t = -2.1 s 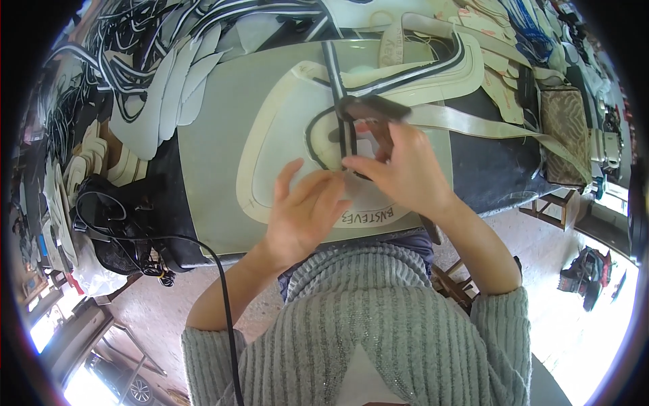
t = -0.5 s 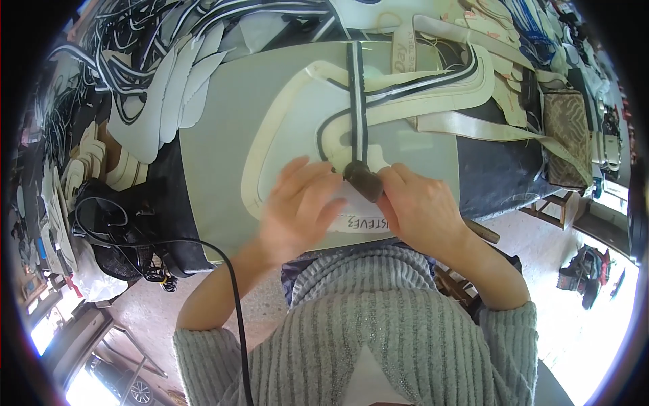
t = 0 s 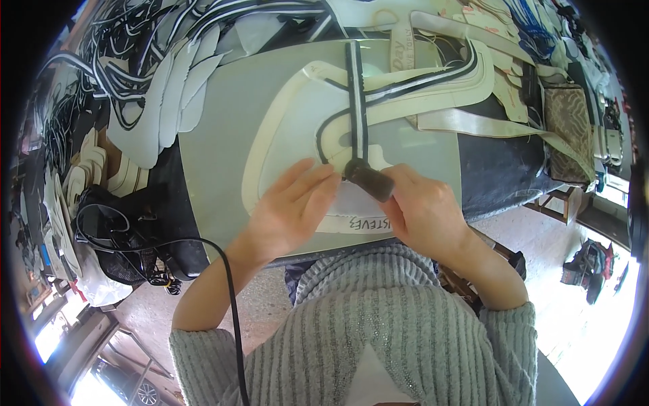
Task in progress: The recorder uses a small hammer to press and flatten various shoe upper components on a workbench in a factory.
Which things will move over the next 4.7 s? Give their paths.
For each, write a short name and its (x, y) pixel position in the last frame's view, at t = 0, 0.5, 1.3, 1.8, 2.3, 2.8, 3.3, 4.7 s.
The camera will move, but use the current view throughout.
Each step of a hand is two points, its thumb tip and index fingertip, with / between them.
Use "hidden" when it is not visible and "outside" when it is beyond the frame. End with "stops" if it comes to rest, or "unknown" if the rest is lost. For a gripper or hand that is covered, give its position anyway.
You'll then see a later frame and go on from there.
small hammer with wooden handle: (378, 187) (374, 189) (420, 180) (401, 184) (415, 176) (427, 161) (399, 190) (388, 194)
cream-edged shoe upper with striped trim: (336, 145) (337, 147) (373, 148) (371, 148) (373, 143) (372, 148) stops
left hand: (328, 194)/(334, 185) (323, 194)/(324, 161) (359, 187)/(379, 171) (358, 190)/(372, 175) (350, 187)/(374, 163) (353, 186)/(368, 166) (343, 193)/(364, 181) (339, 170)/(349, 148)
right hand: (375, 196)/(393, 190) (378, 198)/(392, 191) (411, 190)/(425, 192) (400, 196)/(419, 195) (411, 186)/(424, 186) (419, 170)/(431, 177) (397, 197)/(416, 199) (391, 201)/(407, 200)

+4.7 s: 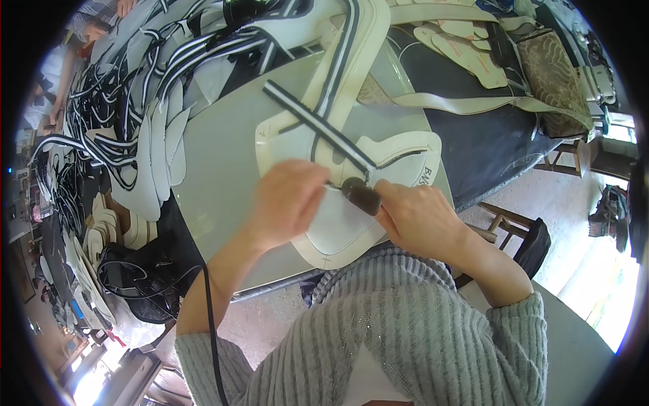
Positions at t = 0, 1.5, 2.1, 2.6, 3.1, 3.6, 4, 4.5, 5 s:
small hammer with wooden handle: (370, 200) (376, 110) (322, 152) (330, 181) (335, 171) (333, 193) (316, 201) (321, 196) (318, 202)
cream-edged shoe upper with striped trim: (336, 165) (249, 210) (280, 188) stops
left hand: (317, 189)/(319, 166) (217, 291)/(184, 301) (310, 225)/(305, 199) (310, 222)/(305, 206) (295, 223)/(294, 207) (290, 216)/(282, 202) (287, 229)/(285, 210) (276, 221)/(275, 214) (276, 218)/(273, 207)
right hand: (374, 207)/(391, 201) (370, 126)/(368, 115) (320, 168)/(343, 158) (332, 188)/(354, 175) (338, 184)/(356, 172) (335, 202)/(353, 189) (323, 212)/(343, 200) stops

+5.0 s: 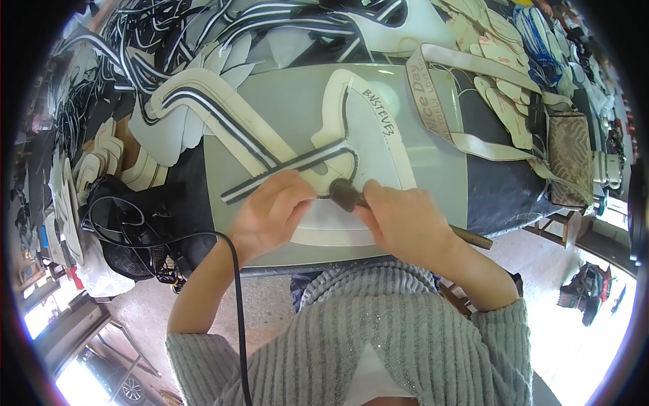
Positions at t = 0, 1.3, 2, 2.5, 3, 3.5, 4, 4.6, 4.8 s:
small hammer with wooden handle: (355, 199) (405, 194) (401, 189) (393, 194) (395, 186) (380, 185) (416, 179) (416, 186) (413, 186)
cream-edged shoe upper with striped trim: (324, 174) (371, 162) (370, 162) (370, 163) (369, 164) (365, 163) (386, 170) (393, 174) (387, 175)
left hand: (305, 203)/(312, 191) (350, 204)/(372, 187) (345, 194)/(356, 181) (345, 191)/(353, 177) (336, 187)/(346, 172) (337, 191)/(342, 179) (364, 196)/(364, 165) (373, 218)/(388, 200) (358, 203)/(369, 185)
right hand: (358, 209)/(378, 206) (405, 203)/(424, 205) (397, 198)/(418, 203) (396, 202)/(409, 196) (392, 197)/(402, 192) (377, 200)/(400, 200) (410, 189)/(425, 195) (411, 195)/(421, 193) (411, 195)/(419, 192)

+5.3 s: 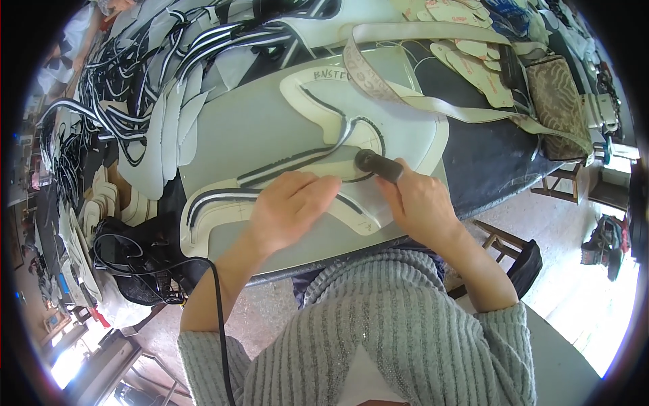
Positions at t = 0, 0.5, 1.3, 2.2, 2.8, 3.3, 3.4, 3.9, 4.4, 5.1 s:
small hammer with wooden handle: (385, 170) (373, 184) (394, 174) (377, 182) (355, 179) (351, 185) (351, 184) (340, 188) (335, 187) (412, 112)
cream-edged shoe upper with striped trim: (349, 165) (349, 167) (346, 168) (345, 167) (344, 168) (342, 169) (343, 169) (341, 172) (341, 169) (328, 164)
left hand: (323, 198)/(338, 182) (319, 208)/(333, 198) (317, 191)/(320, 172) (309, 202)/(320, 189) (313, 206)/(320, 194) (301, 200)/(312, 194) (301, 201)/(312, 195) (300, 196)/(300, 187) (296, 193)/(292, 171) (379, 242)/(367, 170)
right hand: (383, 182)/(393, 176) (371, 193)/(392, 192) (384, 189)/(405, 189) (373, 190)/(396, 188) (354, 197)/(381, 193) (348, 198)/(378, 194) (344, 197)/(373, 192) (339, 203)/(367, 195) (337, 198)/(362, 189) (407, 121)/(411, 125)

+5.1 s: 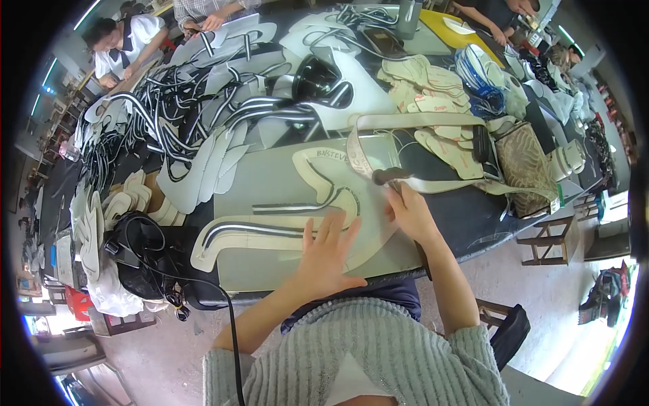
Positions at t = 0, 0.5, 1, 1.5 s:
small hammer with wooden handle: (394, 183) (406, 181) (414, 236) (432, 219)
cream-edged shoe upper with striped trim: (328, 215) (234, 196) (335, 216) (332, 229)
left hand: (360, 282)/(356, 222) (196, 246)/(200, 215) (276, 225)/(281, 203) (270, 195)/(257, 182)
right hand: (390, 189)/(393, 194) (398, 187)/(394, 194) (396, 196)/(388, 186) (433, 232)/(415, 226)

